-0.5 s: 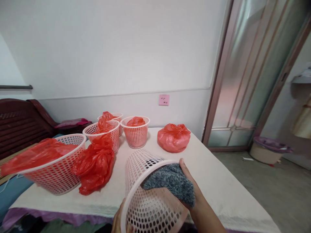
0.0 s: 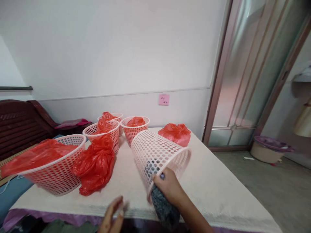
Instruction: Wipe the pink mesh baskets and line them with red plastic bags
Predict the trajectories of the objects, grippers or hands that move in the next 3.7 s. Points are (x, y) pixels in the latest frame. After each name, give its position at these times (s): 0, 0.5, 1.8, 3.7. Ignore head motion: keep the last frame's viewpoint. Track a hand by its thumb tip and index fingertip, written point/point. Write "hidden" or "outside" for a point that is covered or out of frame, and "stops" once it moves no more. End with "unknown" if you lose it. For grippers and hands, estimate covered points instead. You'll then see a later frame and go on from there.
empty pink mesh basket: (159, 159) (146, 179) (159, 190) (140, 174)
blue-grey cleaning cloth: (163, 197) (135, 198) (152, 170) (178, 181)
left hand: (126, 203)/(124, 191) (120, 183)/(117, 169) (117, 201)/(119, 190) (110, 188)/(111, 181)
right hand: (153, 175)/(152, 175) (132, 207)/(130, 199) (153, 180)/(148, 173) (172, 176)/(174, 175)

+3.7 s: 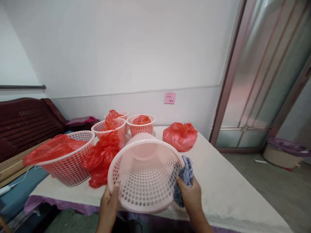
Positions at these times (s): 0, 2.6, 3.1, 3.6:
empty pink mesh basket: (146, 172) hidden (164, 180) (146, 187)
blue-grey cleaning cloth: (184, 180) (134, 199) (145, 187) (166, 172)
right hand: (178, 175)/(180, 174) (140, 215)/(136, 199) (138, 211)/(137, 188) (168, 188)/(166, 172)

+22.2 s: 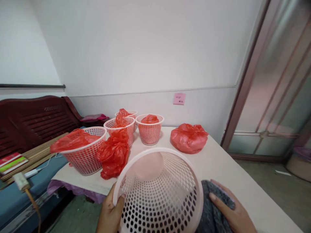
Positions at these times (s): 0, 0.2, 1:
empty pink mesh basket: (158, 191) (161, 196) (156, 184)
blue-grey cleaning cloth: (214, 208) (222, 193) (193, 212)
left hand: (125, 190)/(125, 177) (130, 194)/(133, 179) (130, 189)/(124, 180)
right hand: (211, 191)/(209, 182) (215, 177)/(219, 163) (189, 190)/(190, 189)

